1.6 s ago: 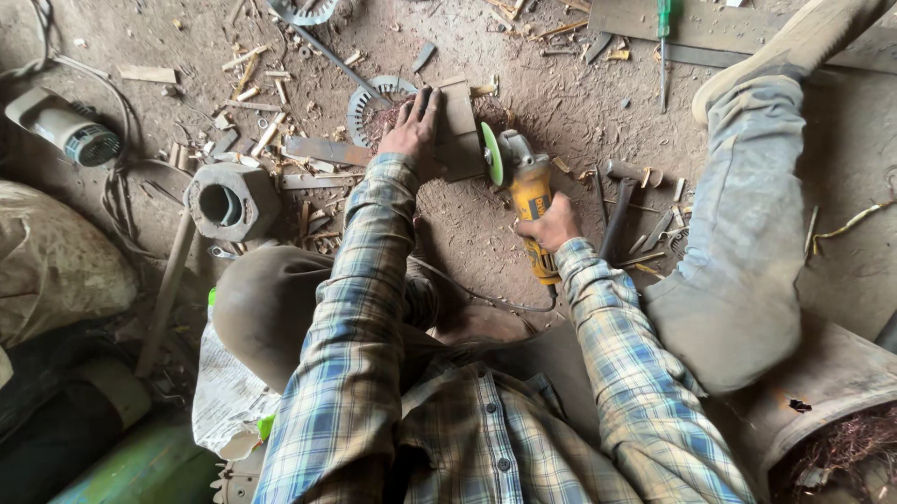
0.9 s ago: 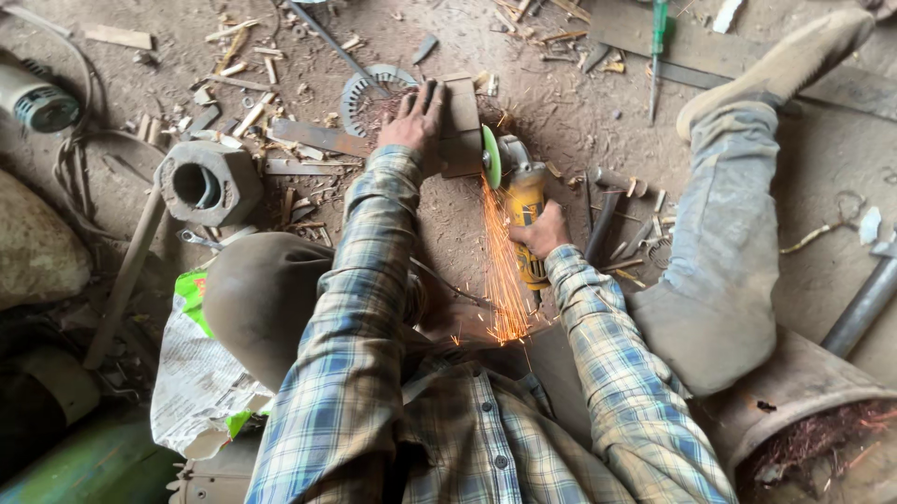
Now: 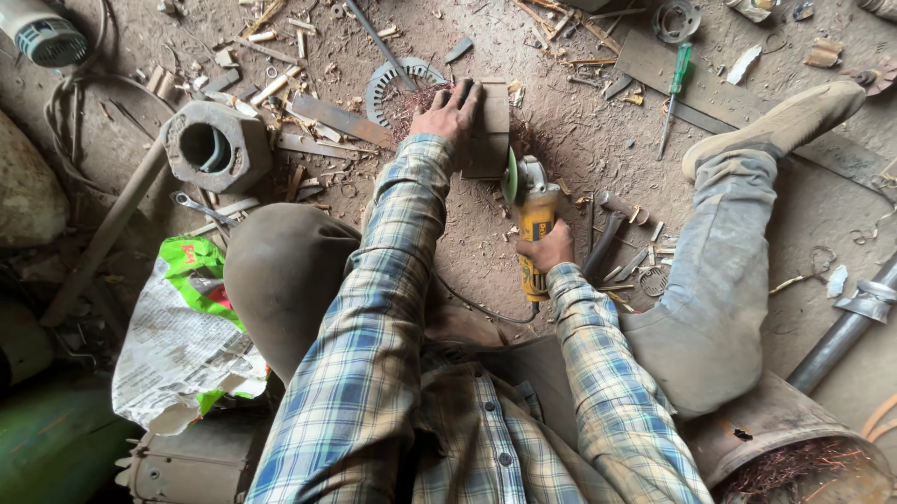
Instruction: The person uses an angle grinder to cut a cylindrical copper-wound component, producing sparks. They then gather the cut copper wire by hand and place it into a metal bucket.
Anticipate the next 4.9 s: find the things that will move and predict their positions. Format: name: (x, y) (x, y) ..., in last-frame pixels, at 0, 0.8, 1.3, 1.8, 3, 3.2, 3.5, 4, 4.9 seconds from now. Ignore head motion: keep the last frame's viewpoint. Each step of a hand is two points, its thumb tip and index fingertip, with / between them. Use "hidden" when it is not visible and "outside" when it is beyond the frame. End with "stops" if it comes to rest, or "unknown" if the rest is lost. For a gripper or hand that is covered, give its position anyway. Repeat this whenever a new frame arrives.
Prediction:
yellow angle grinder with green disc: (537, 221) (533, 213) (529, 218) (522, 215) (526, 217) (530, 210) (525, 208) (523, 213) (514, 211)
cylindrical copper-wound motor stator: (474, 129) (462, 111) (468, 123) (461, 124) (459, 113) (462, 110) (467, 111) (463, 111) (452, 114)
left hand: (463, 159)/(481, 80) (453, 152)/(457, 57) (457, 158)/(466, 67) (453, 163)/(461, 71) (431, 134)/(468, 68) (435, 139)/(470, 68) (448, 145)/(475, 70) (440, 131)/(470, 70) (441, 152)/(453, 61)
right hand: (519, 246)/(542, 227) (512, 237)/(534, 219) (507, 241)/(532, 219) (508, 243)/(530, 227) (506, 241)/(525, 222) (508, 236)/(526, 217) (505, 236)/(526, 218) (505, 239)/(530, 223) (499, 237)/(520, 223)

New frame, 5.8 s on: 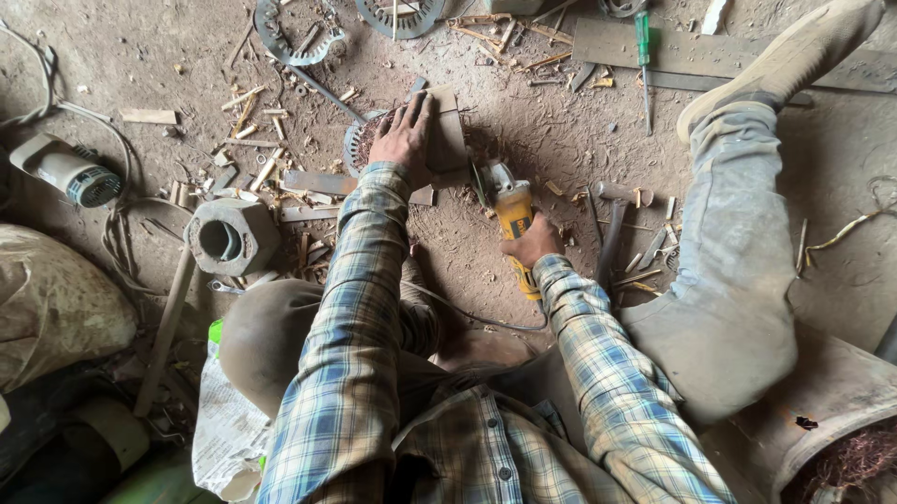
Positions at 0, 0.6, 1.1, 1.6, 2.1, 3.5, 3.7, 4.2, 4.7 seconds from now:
yellow angle grinder with green disc: (514, 218) (515, 211) (528, 215) (513, 213) (514, 220) (508, 203) (503, 190) (524, 189) (507, 192)
right hand: (503, 249)/(525, 230) (505, 242)/(524, 225) (512, 244)/(534, 226) (507, 245)/(526, 227) (507, 251)/(524, 230) (499, 234)/(521, 209) (497, 225)/(520, 202) (509, 222)/(527, 207) (502, 229)/(519, 209)

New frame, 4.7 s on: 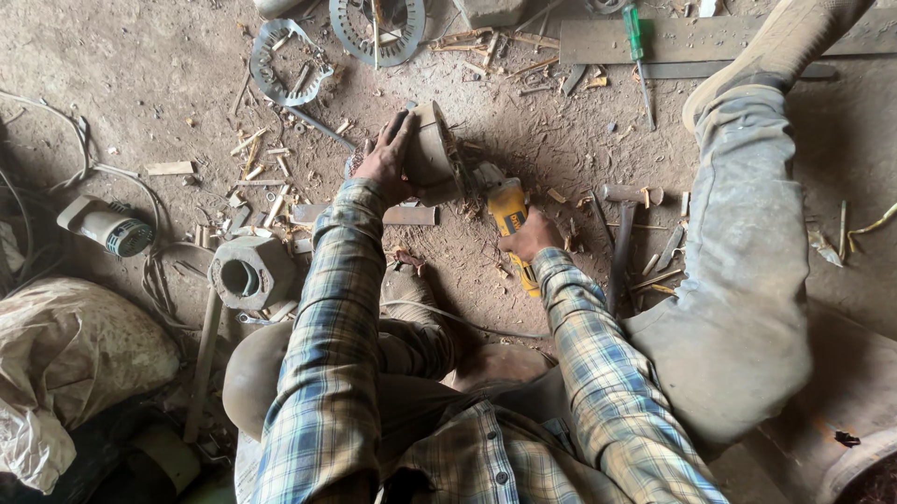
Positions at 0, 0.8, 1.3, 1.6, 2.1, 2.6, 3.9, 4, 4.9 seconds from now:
yellow angle grinder with green disc: (507, 211) (515, 222) (508, 217) (513, 222) (515, 218) (514, 214) (516, 222) (519, 233) (523, 230)

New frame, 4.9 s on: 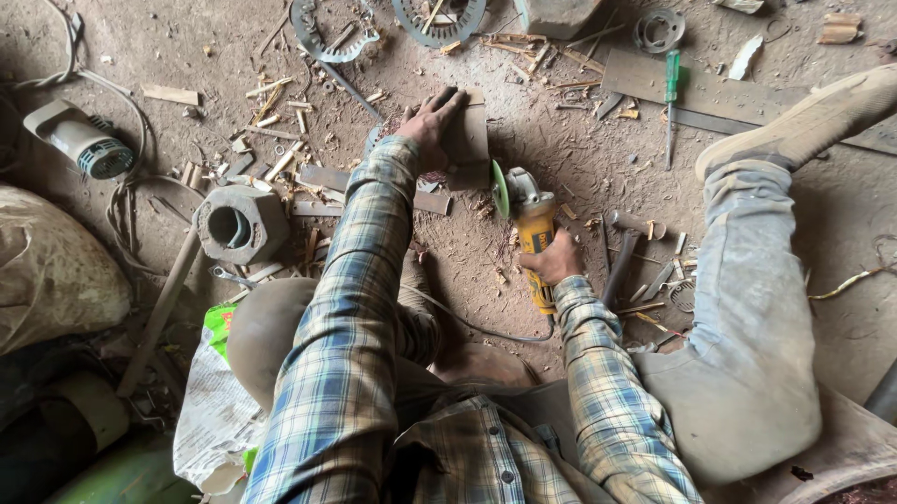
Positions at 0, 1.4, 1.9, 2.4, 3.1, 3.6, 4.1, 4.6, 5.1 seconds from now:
yellow angle grinder with green disc: (535, 232) (624, 207) (627, 208) (639, 218) (250, 120) (243, 387) (244, 466) outside (204, 483)
cylindrical copper-wound motor stator: (460, 137) (446, 166) stops
left hand: (449, 175)/(465, 89) (564, 297)/(591, 263) (574, 318)/(569, 242) (619, 287)/(600, 226) (320, 111)/(307, 92) (310, 402)/(298, 395) (297, 464)/(292, 471) (258, 496)/(253, 500) (223, 351)/(156, 355)
right hand: (523, 260)/(541, 245) (609, 226)/(603, 211) (604, 230)/(601, 209) (614, 258)/(622, 217) (432, 260)/(433, 237) (438, 256)/(448, 248) (589, 199)/(595, 208) (760, 265)/(733, 277) (704, 196)/(685, 203)

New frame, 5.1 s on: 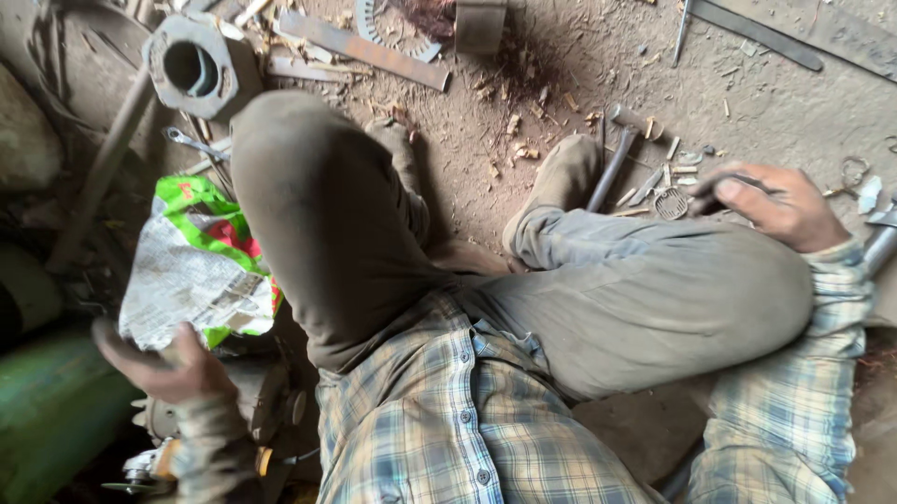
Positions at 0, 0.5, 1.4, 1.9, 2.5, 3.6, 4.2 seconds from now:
cylindrical copper-wound motor stator: (474, 22) (474, 22) (483, 19) (489, 18) outside stops
small tuft of copper wire with insulation paper: hidden hidden hidden hidden hidden (532, 65) (557, 68)
left hand: (185, 323)/(108, 326) (461, 89)/(543, 33) unknown
right hand: (725, 190)/(701, 193) (668, 158)/(682, 126) (591, 156)/(627, 119) (625, 114)/(629, 114) (584, 111)/(596, 119) (590, 109)/(586, 102) (593, 100)/(588, 85)

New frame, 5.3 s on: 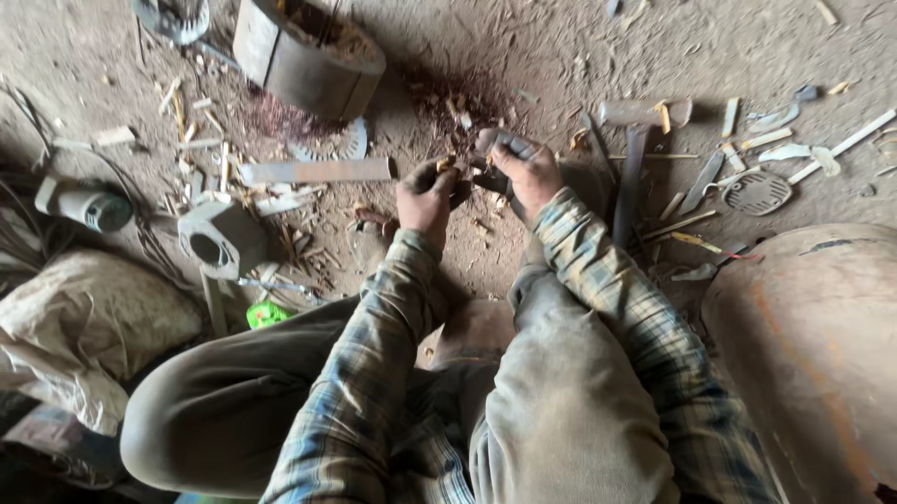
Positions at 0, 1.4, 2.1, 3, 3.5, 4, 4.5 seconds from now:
left hand: (450, 171)/(450, 158) (456, 173)/(459, 180) (493, 207)/(484, 203) (444, 137)/(449, 130) (491, 169)/(491, 168) (499, 168)/(499, 169) (505, 180)/(509, 170)
right hand: (495, 146)/(484, 138) (493, 170)/(490, 149) (484, 185)/(484, 180) (599, 151)/(597, 144) (613, 151)/(613, 153) (579, 191)/(584, 193) (535, 211)/(537, 209)

